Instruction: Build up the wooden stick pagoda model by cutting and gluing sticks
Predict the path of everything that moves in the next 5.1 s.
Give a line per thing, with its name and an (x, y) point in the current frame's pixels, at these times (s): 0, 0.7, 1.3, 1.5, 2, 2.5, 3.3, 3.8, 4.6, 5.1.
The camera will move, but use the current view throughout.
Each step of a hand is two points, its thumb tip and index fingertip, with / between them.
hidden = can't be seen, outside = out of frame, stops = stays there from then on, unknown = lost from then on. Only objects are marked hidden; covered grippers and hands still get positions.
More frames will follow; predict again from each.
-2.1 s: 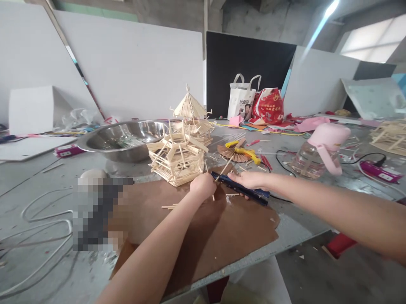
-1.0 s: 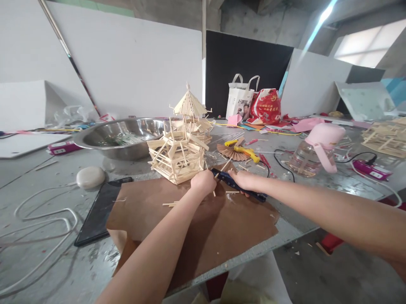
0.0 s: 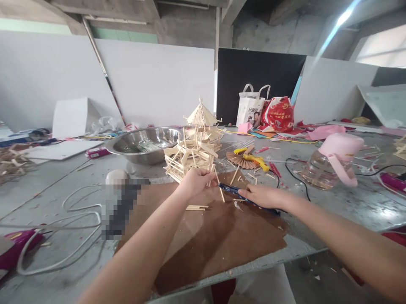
blue cutting pliers: (246, 197) (249, 206) (249, 206) (249, 206) (249, 206) (249, 206) (249, 206) (249, 206) (249, 206) (253, 205)
medium wooden stick: (235, 175) (235, 175) (238, 162) (229, 170) (225, 174) (226, 174) (226, 177) stops
short wooden stick: (212, 171) (220, 179) (217, 183) (215, 182) (221, 185) (221, 187) hidden hidden hidden hidden
left hand: (216, 175)/(216, 183) (227, 181)/(225, 187) (223, 183)/(223, 190) (222, 183)/(221, 192) (225, 188)/(224, 196) (225, 191)/(223, 199) (205, 191)/(205, 194) (223, 193)/(223, 200) stops
right hand: (239, 191)/(248, 199) (236, 177)/(243, 183) (234, 163)/(235, 170) (228, 171)/(228, 178) (222, 183)/(223, 187) (223, 182)/(225, 186) (224, 181)/(225, 184) (221, 189)/(221, 192) (229, 187)/(227, 178) (263, 217)/(247, 187)

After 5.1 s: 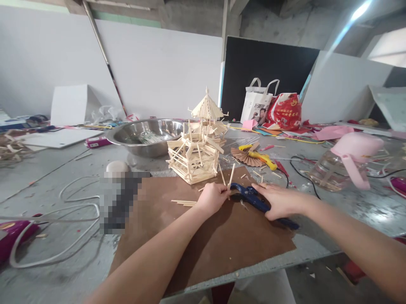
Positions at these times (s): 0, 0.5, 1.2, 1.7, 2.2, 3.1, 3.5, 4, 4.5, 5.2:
blue cutting pliers: (259, 203) (260, 193) (253, 196) (253, 197) (252, 192) (259, 194) (259, 195) (259, 194) (258, 194) (254, 185)
medium wooden stick: (231, 176) (235, 176) (238, 177) (238, 176) (239, 176) (238, 177) (238, 177) (239, 177) (239, 180) hidden
left hand: (230, 191)/(229, 199) (228, 192)/(229, 199) (229, 192)/(230, 197) (228, 192)/(230, 196) (229, 190)/(229, 197) (226, 189)/(226, 195) (226, 188)/(226, 195) (227, 187)/(226, 192) (227, 188)/(225, 192) (217, 186)/(216, 192)
right hand: (269, 216)/(252, 185) (270, 204)/(262, 190) (261, 204)/(257, 195) (260, 204)/(259, 199) (248, 197)/(258, 197) (246, 177)/(255, 198) (245, 178)/(255, 198) (246, 178)/(256, 202) (246, 178)/(257, 204) (247, 183)/(257, 184)

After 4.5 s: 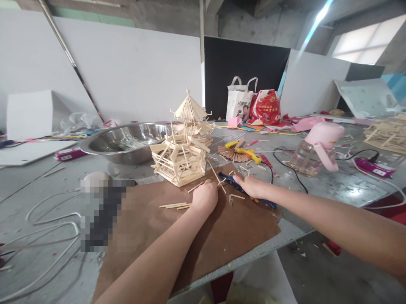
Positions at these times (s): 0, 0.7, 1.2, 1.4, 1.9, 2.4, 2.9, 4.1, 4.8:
blue cutting pliers: (245, 189) (241, 180) (249, 188) (248, 190) (248, 190) (248, 190) (248, 190) (250, 188) (246, 184)
short wooden stick: hidden (210, 179) (208, 178) (208, 177) (206, 175) (213, 182) (215, 187) (216, 185) (218, 185)
left hand: (216, 187)/(215, 192) (206, 187)/(205, 192) unknown
right hand: (233, 175)/(245, 198) (234, 180)/(244, 179) (239, 174)/(238, 173) (238, 171)/(235, 171) (233, 163)/(229, 159) (218, 180)/(213, 177) (218, 184)/(211, 181) (258, 199)/(244, 175) (252, 195)/(251, 188)

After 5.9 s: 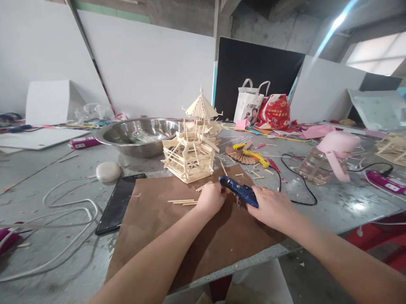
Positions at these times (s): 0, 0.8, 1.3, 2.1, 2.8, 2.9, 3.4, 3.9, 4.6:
blue cutting pliers: (246, 193) (264, 190) (257, 188) (257, 188) (252, 170) stops
long wooden stick: (226, 174) (226, 174) (226, 174) (226, 174) (226, 174) (226, 174) (226, 174) (228, 169) (238, 161)
small wooden stick piece: hidden (236, 183) (229, 182) (224, 181) hidden hidden hidden hidden hidden
left hand: (223, 191)/(224, 196) (222, 186)/(222, 193) (224, 188)/(222, 193) (221, 187)/(219, 191) (226, 197)/(223, 203) (226, 198)/(223, 203) (225, 190)/(224, 197) (223, 186)/(225, 189) (225, 187)/(227, 187)
right hand: (252, 200)/(254, 198) (251, 182)/(258, 193) (245, 173)/(254, 192) (247, 173)/(253, 193) unknown

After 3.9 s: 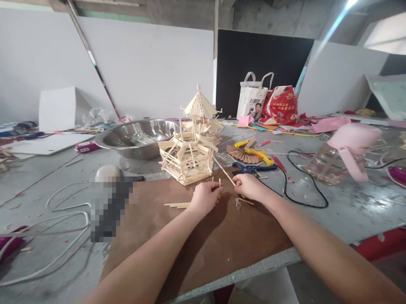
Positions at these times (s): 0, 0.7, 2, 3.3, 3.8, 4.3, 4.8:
blue cutting pliers: (251, 170) (251, 170) (251, 170) (261, 175) (256, 192) (247, 198) (246, 198)
long wooden stick: (225, 171) (233, 163) (230, 164) (227, 164) (228, 164) (232, 168) (232, 167)
left hand: (222, 188)/(224, 191) (224, 189)/(227, 188) (226, 192)/(227, 201) (224, 192)/(225, 201) (225, 193)/(228, 198) stops
right hand: (238, 189)/(233, 187) (227, 187)/(222, 188) (231, 186)/(227, 182) (271, 187)/(268, 175) (266, 203)/(263, 189) (261, 208)/(257, 199) (260, 207)/(258, 202)

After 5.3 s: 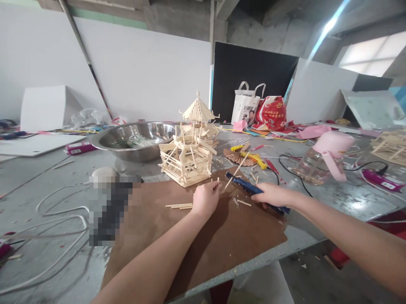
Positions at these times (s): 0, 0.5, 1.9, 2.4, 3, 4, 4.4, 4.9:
blue cutting pliers: (257, 192) (250, 190) (250, 190) (249, 189) (247, 188) (250, 189) (247, 182) (248, 184)
left hand: (220, 185)/(222, 189) (219, 185)/(219, 192) (219, 188)/(218, 192) (223, 192)/(223, 195) (222, 192)/(221, 197) (218, 189)/(218, 194) (210, 191)/(210, 195) (216, 187)/(216, 193)
right hand: (253, 198)/(257, 201) (240, 178)/(253, 196) (241, 178)/(254, 200) (240, 178)/(251, 199) (238, 175)/(247, 195) (244, 172)/(246, 197) (241, 184)/(251, 181) (247, 155)/(249, 155)

